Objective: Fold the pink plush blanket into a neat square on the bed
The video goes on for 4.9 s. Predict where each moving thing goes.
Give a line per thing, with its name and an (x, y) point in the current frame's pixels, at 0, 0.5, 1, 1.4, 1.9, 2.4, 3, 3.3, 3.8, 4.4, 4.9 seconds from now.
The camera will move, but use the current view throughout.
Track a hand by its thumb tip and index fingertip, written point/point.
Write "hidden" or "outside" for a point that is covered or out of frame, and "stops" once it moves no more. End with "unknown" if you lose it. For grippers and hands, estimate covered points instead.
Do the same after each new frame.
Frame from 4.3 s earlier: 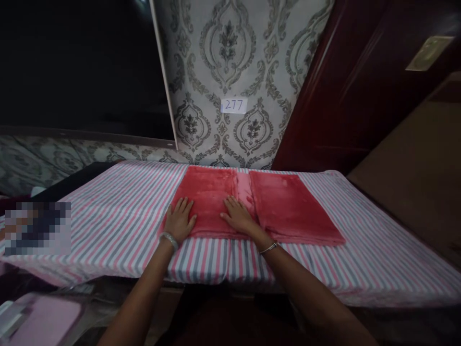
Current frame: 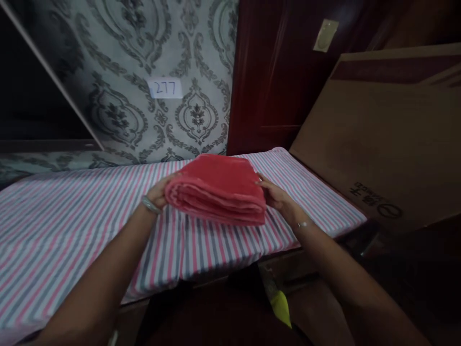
pink plush blanket: (218, 188) (188, 204) (189, 201) (172, 212) (173, 213) (170, 215) stops
left hand: (181, 178)/(184, 172) (140, 212)/(143, 212) unknown
right hand: (250, 185)/(250, 174) (229, 202)/(227, 199) (227, 175)/(229, 174) (224, 210)/(225, 208) (219, 205)/(222, 198) (224, 195)/(225, 189) (188, 186)/(194, 176) (189, 187)/(195, 178) (185, 190)/(189, 180) (179, 224)/(178, 207) (172, 248)/(172, 222)

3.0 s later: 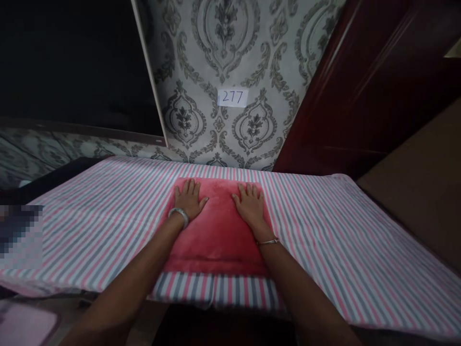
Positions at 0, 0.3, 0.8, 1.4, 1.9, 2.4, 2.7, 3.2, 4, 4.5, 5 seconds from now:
left hand: (205, 197)/(198, 184) (206, 198)/(198, 186) (207, 202)/(202, 187) (213, 239)/(211, 216) (215, 229)/(218, 215) (234, 236)/(230, 213) (232, 240)/(227, 217) (196, 250)/(191, 227) (199, 195)/(191, 184) (200, 195)/(191, 183) (197, 204)/(190, 189)
right hand: (234, 195)/(240, 186) (234, 196)/(240, 187) (232, 200)/(235, 188) (220, 234)/(221, 215) (213, 261)/(215, 231) (237, 231)/(235, 212) (237, 232)/(235, 214) (238, 231)/(236, 213) (233, 197)/(238, 187) (213, 215)/(215, 199) (220, 257)/(217, 233)

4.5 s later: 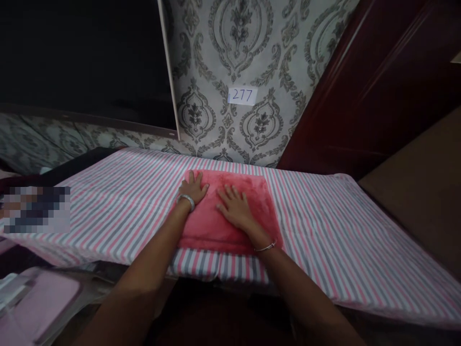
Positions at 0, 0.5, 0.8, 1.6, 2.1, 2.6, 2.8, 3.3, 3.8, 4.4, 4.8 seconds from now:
pink plush blanket: (227, 210) (227, 210) (227, 210) (227, 210) (237, 185) (236, 219) (235, 218) (235, 218) (235, 218) (232, 220) (231, 220)
left hand: (208, 184)/(199, 173) (205, 192)/(199, 179) (203, 214)/(201, 198) (170, 238)/(184, 219) (169, 132)/(174, 124) (205, 172)/(199, 169) (228, 192)/(225, 176) (214, 201)/(211, 185) (229, 242)/(229, 215) (190, 216)/(184, 204) (199, 199)/(183, 194)
right hand: (219, 202)/(222, 188) (225, 237)/(223, 218) (246, 220)/(246, 204) (271, 249)/(256, 225) (319, 145)/(316, 126) (273, 180)/(273, 178) (254, 183)/(254, 173) (250, 192)/(251, 183) (245, 221)/(245, 203) (271, 213)/(272, 198) (284, 210)/(283, 205)

